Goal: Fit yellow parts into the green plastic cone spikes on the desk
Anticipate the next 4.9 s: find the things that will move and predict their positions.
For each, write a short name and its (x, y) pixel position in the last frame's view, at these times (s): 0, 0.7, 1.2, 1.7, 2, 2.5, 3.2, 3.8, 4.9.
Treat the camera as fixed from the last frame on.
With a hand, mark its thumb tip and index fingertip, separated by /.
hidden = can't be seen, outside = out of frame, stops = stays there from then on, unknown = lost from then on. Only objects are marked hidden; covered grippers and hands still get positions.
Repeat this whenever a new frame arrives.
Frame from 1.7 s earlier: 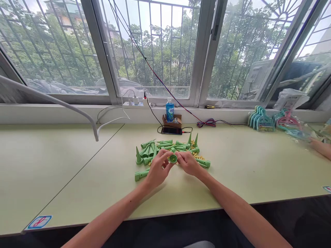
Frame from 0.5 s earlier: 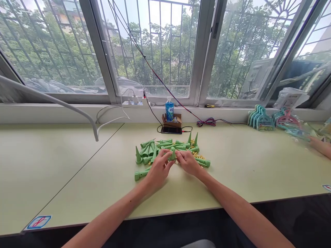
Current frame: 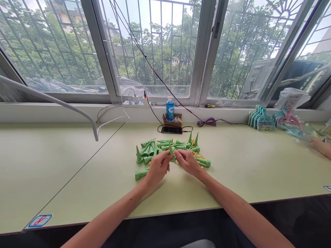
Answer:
green plastic cone spike: (172, 154) (172, 156) (172, 154) (171, 155) (171, 155) (171, 155) (171, 159) (170, 159) (171, 165)
left hand: (173, 155)/(176, 154) (174, 158)/(173, 166) (175, 160)/(174, 167) (174, 157)/(174, 162) (174, 158)/(171, 162) (173, 158)/(170, 162) (173, 158)/(169, 162) (173, 163)/(172, 162) (164, 149)/(168, 155)
right hand: (175, 151)/(181, 161) (173, 161)/(178, 166) (170, 162)/(178, 167) (169, 164)/(178, 169) (168, 166)/(178, 169) (168, 166)/(177, 168) (176, 158)/(182, 166) (179, 145)/(185, 152) (177, 157)/(176, 158)

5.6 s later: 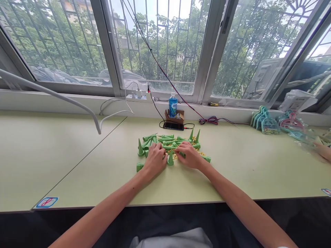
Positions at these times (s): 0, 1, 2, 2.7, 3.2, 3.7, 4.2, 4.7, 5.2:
green plastic cone spike: (171, 159) (171, 159) (171, 159) (169, 156) (166, 151) stops
small yellow plastic part: hidden (182, 146) (178, 145) (180, 143) (176, 151) (174, 152) stops
left hand: (167, 153)/(166, 157) (174, 154)/(174, 153) (173, 154)/(169, 147) (174, 153)/(167, 159) (170, 147)/(165, 154) (170, 148)/(166, 154) (171, 148)/(166, 155) (171, 149)/(168, 154) (171, 149)/(169, 153)
right hand: (177, 153)/(175, 155) (183, 143)/(183, 151) (179, 146)/(179, 150) (180, 145)/(179, 146) (178, 150)/(177, 152) (176, 152)/(176, 155) (174, 154)/(174, 157) stops

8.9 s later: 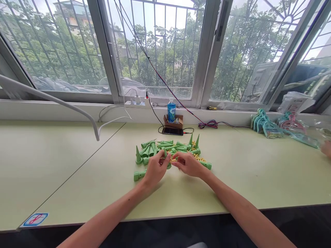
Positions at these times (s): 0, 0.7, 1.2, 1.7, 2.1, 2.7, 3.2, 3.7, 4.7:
right hand: (172, 163)/(173, 163) (173, 163)/(175, 162) (173, 162)/(177, 165) (173, 164)/(178, 167) (173, 165)/(175, 166) (172, 162)/(180, 168) (172, 162)/(178, 167) (173, 161)/(184, 167) (173, 162)/(185, 167)

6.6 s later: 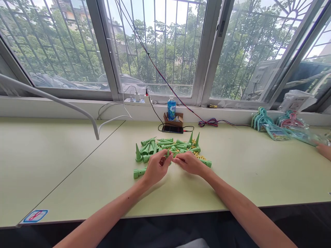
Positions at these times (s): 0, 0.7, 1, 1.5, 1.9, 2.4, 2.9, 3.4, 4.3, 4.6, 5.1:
right hand: (173, 159)/(181, 166) (173, 160)/(180, 165) (174, 160)/(181, 165) (174, 160)/(181, 165) (174, 161)/(181, 165) (173, 161)/(181, 166) (173, 162)/(181, 167) (172, 162)/(179, 168) (173, 160)/(178, 164) (173, 158)/(178, 163) (174, 158)/(177, 161)

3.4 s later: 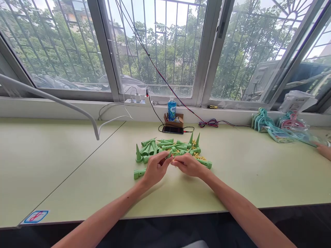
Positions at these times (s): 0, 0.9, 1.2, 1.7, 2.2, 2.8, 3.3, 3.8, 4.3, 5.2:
left hand: (173, 157)/(168, 164) (173, 155)/(171, 157) (173, 157)/(172, 156) (174, 160)/(175, 159) (175, 159)/(176, 159) (173, 159)/(176, 160) (172, 159)/(175, 162) stops
right hand: (172, 162)/(179, 169) (173, 161)/(179, 165) (174, 159)/(179, 164) (174, 158)/(177, 162) (175, 159)/(176, 162) (174, 159)/(179, 164) (175, 159)/(181, 165) stops

